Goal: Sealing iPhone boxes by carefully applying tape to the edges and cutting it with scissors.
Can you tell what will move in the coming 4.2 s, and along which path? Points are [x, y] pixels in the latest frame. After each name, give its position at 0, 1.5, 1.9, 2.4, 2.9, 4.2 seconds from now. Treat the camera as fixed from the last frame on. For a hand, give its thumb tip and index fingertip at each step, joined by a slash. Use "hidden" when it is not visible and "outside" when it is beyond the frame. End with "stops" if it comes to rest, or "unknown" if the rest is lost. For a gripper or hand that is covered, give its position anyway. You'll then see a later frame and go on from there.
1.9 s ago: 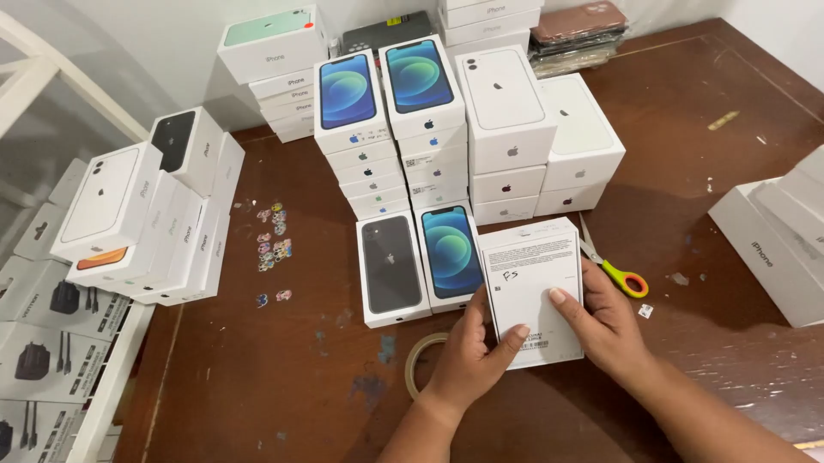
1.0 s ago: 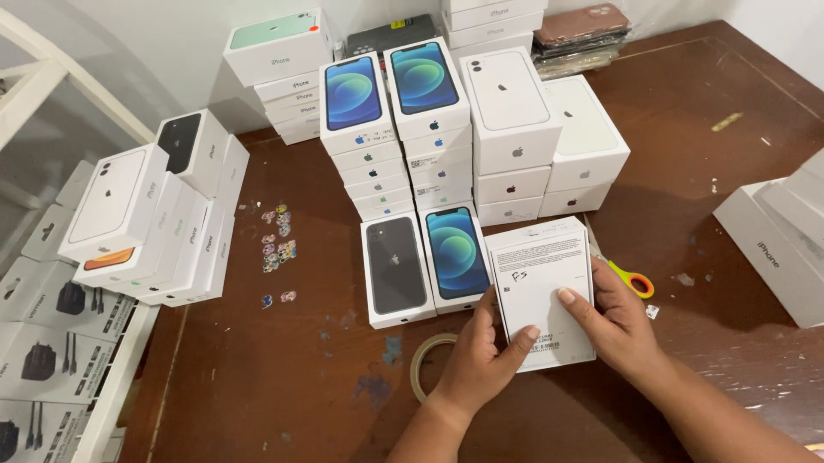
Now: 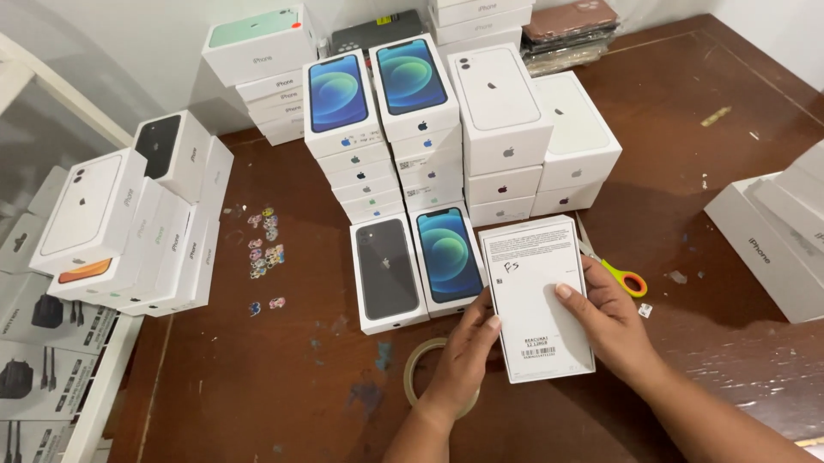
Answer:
white iPhone box with purple phone picture: [537, 301] [543, 302] [539, 300] [524, 291] [496, 276] [536, 289]
left hand: [497, 320]/[500, 280] [500, 323]/[500, 284] [495, 319]/[496, 283] [485, 314]/[483, 280] [460, 302]/[459, 268] [506, 321]/[487, 276]
right hand: [560, 289]/[553, 262] [589, 287]/[566, 263] [580, 285]/[560, 266] [565, 302]/[555, 250] [536, 348]/[538, 268] [548, 324]/[551, 281]

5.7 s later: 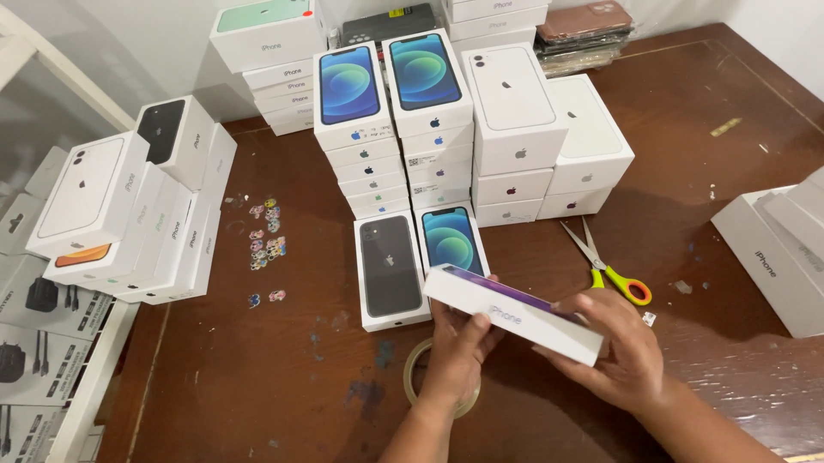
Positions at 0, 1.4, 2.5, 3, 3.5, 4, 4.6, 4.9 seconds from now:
white iPhone box with purple phone picture: [512, 314] [534, 306] [531, 326] [563, 273] [595, 296] [576, 303] [566, 301] [561, 299]
left hand: [486, 314]/[458, 272] [462, 314]/[445, 277] [479, 317]/[471, 278] [510, 340]/[479, 279] [543, 352]/[534, 303] [551, 352]/[529, 298] [544, 347]/[524, 297] [540, 344]/[521, 294]
right hand: [543, 350]/[580, 298] [566, 348]/[592, 276] [587, 307]/[585, 261] [612, 272]/[638, 232] [646, 262]/[659, 225] [618, 272]/[624, 229] [620, 265]/[612, 224] [618, 266]/[606, 224]

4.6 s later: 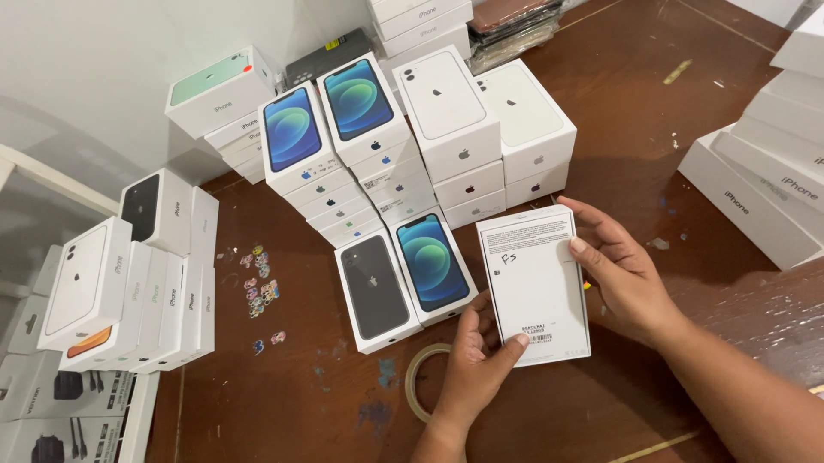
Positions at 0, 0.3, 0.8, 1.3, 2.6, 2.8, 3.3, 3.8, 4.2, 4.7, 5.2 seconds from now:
white iPhone box with purple phone picture: [534, 287] [530, 286] [526, 327] [514, 294] [534, 287] [499, 295] [493, 321] [527, 278] [533, 274] [527, 292] [513, 276]
left hand: [522, 336]/[498, 290] [518, 334]/[495, 288] [495, 321]/[503, 291] [511, 330]/[465, 279] [516, 348]/[483, 314] [481, 337]/[436, 303] [503, 358]/[442, 314] [533, 356]/[529, 344] [536, 369]/[455, 303] [511, 358]/[509, 302] [509, 336]/[466, 287]
right hand: [574, 242]/[562, 203] [575, 243]/[559, 203] [555, 281]/[551, 237] [562, 299]/[552, 236] [570, 262]/[545, 213] [542, 287]/[584, 184] [538, 293]/[524, 269] [574, 262]/[579, 263] [575, 259]/[589, 261] [561, 275]/[579, 268] [569, 272]/[542, 231]

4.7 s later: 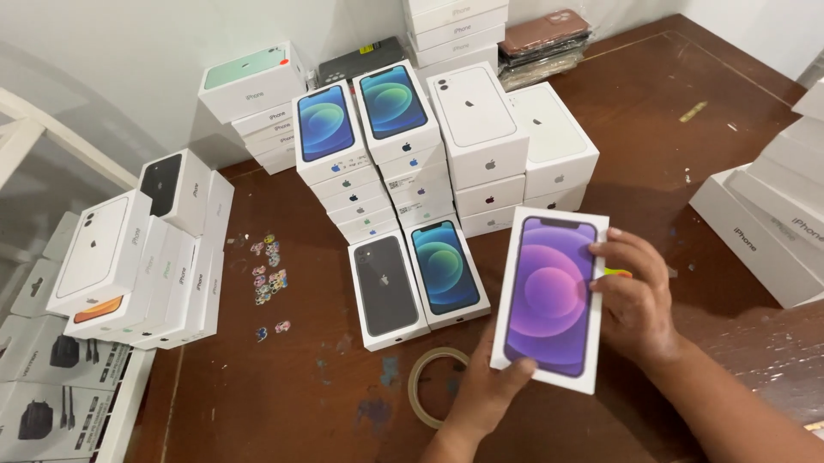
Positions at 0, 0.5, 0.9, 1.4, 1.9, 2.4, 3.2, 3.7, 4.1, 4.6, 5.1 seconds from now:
white iPhone box with purple phone picture: [551, 298] [537, 283] [540, 287] [553, 309] [561, 306] [545, 317] [536, 320] stops
roll of clear tape: [445, 387] [445, 387] [445, 387] [445, 387] [445, 387] [445, 387] [447, 383] [470, 380] [484, 382] [486, 380] [494, 417]
left hand: [530, 360]/[526, 310] [523, 342]/[488, 289] [559, 366]/[542, 303] [520, 338]/[493, 291] [533, 340]/[514, 301] [514, 340]/[500, 307] [506, 419]/[427, 328] [504, 413]/[436, 329] [521, 417]/[454, 327] [527, 417]/[511, 344] [526, 410]/[481, 331]
right hand: [581, 287]/[600, 281] [588, 285]/[562, 245] [589, 266]/[539, 265] [593, 259]/[553, 268] [571, 259]/[564, 248] [540, 291]/[549, 255] [543, 293]/[550, 249] [521, 369]/[497, 321] [518, 364]/[514, 359] [522, 354]/[514, 348] [528, 331]/[529, 329]

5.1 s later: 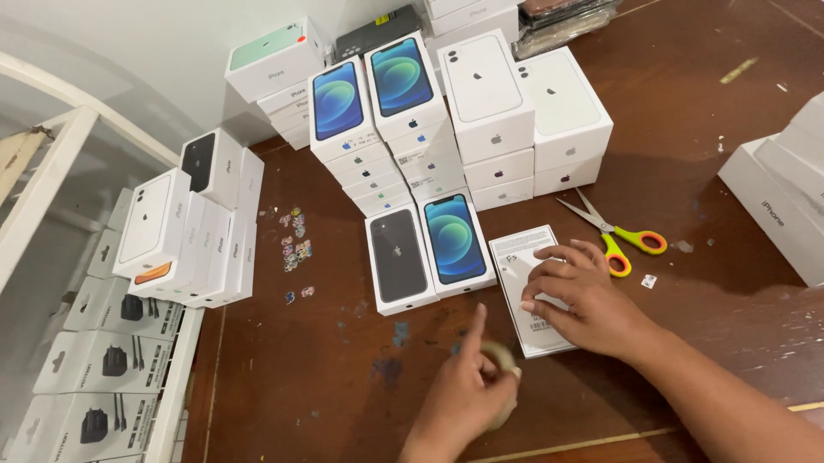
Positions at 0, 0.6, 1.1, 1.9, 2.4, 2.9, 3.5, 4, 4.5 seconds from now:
roll of clear tape: [491, 382] [474, 377] [470, 381] [450, 371] [439, 377] [442, 376] [452, 381] [451, 380] [459, 385]
scissors with yellow and orange handles: [610, 233] [610, 233] [610, 233] [605, 246] [596, 328] [552, 352] [541, 344] [541, 343] [603, 243]
left hand: [517, 377]/[481, 303] [500, 359]/[485, 276] [496, 359]/[492, 277] [468, 333]/[442, 270] [466, 342]/[445, 269] [470, 350]/[454, 272] [485, 357]/[470, 275] stops
right hand: [525, 304]/[527, 303] [534, 303]/[534, 303] [534, 300]/[533, 297] [628, 276]/[654, 250] [655, 381]/[651, 375] [604, 395]/[618, 378] [587, 390]/[607, 369] [589, 393]/[599, 379] [624, 273]/[662, 275]

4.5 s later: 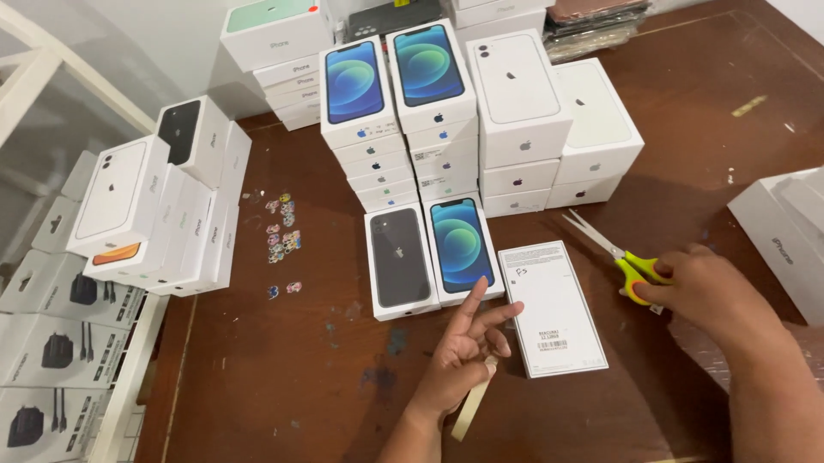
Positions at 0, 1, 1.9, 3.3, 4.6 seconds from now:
white iPhone box with purple phone picture: [551, 307] [551, 307] [551, 307] [581, 307] [576, 308]
roll of clear tape: [474, 399] [481, 404] [487, 406] [449, 371] [453, 369]
left hand: [495, 366]/[484, 284] [508, 372]/[505, 291] [516, 376]/[519, 294] [491, 347]/[501, 292] [555, 345]/[554, 306]
right hand: [636, 290]/[674, 296] [642, 302]/[625, 294] [555, 320]/[556, 323] [574, 306]/[563, 288] [571, 324]/[569, 323]

